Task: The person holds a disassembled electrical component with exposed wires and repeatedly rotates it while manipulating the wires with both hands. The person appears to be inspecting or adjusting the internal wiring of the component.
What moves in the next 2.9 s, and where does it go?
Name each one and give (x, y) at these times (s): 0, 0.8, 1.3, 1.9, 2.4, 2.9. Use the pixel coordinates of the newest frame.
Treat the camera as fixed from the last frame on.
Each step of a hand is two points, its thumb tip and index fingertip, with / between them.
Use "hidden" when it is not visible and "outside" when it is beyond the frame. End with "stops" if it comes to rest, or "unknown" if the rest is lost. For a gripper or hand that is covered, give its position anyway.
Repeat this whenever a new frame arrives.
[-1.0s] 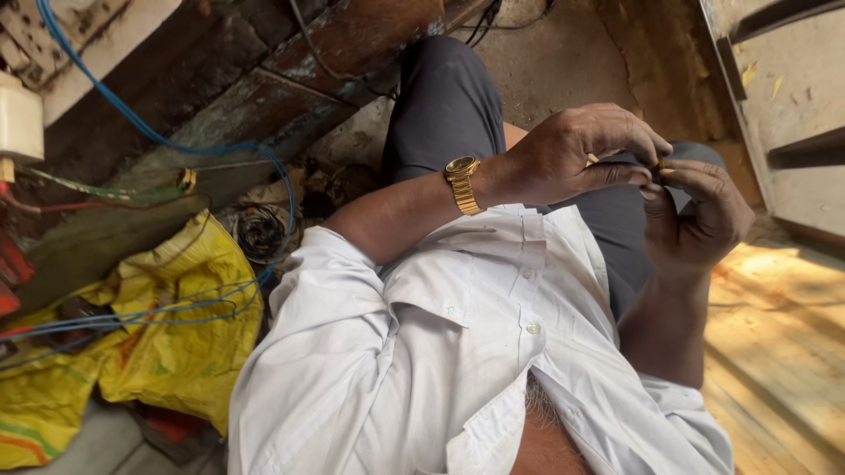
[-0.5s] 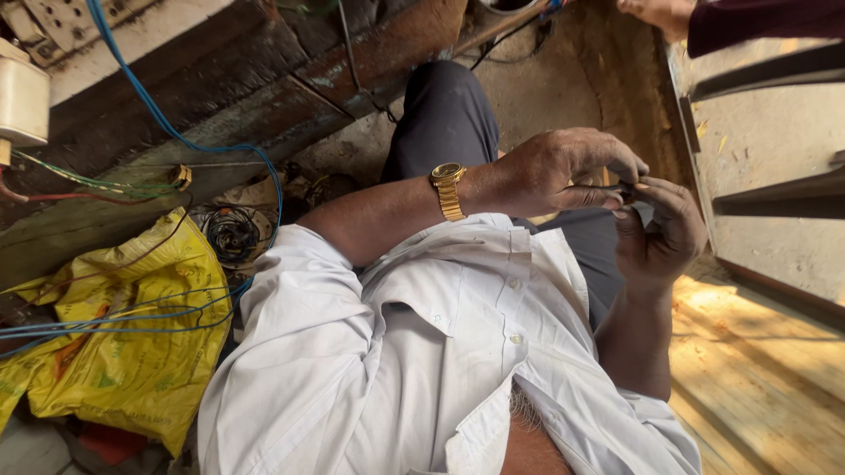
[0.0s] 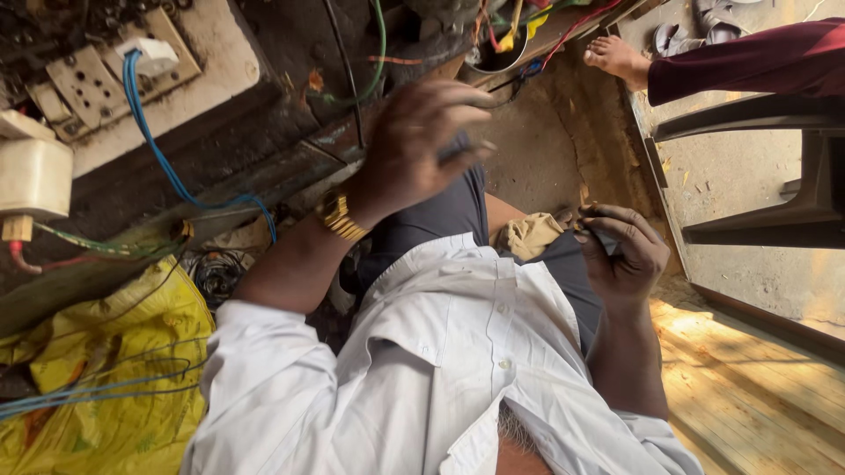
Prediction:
electric motor with loose wires: (429, 16) outside outside outside outside outside
small dark part with copper wire: (578, 222) (542, 214) (490, 211) (402, 154) (662, 132) hidden
left hand: (495, 156)/(483, 114) (449, 39)/outside unknown
right hand: (575, 226)/(588, 216) (540, 220)/(551, 210) (490, 215)/(500, 204) (408, 173)/(415, 137) (647, 142)/(676, 125) unknown

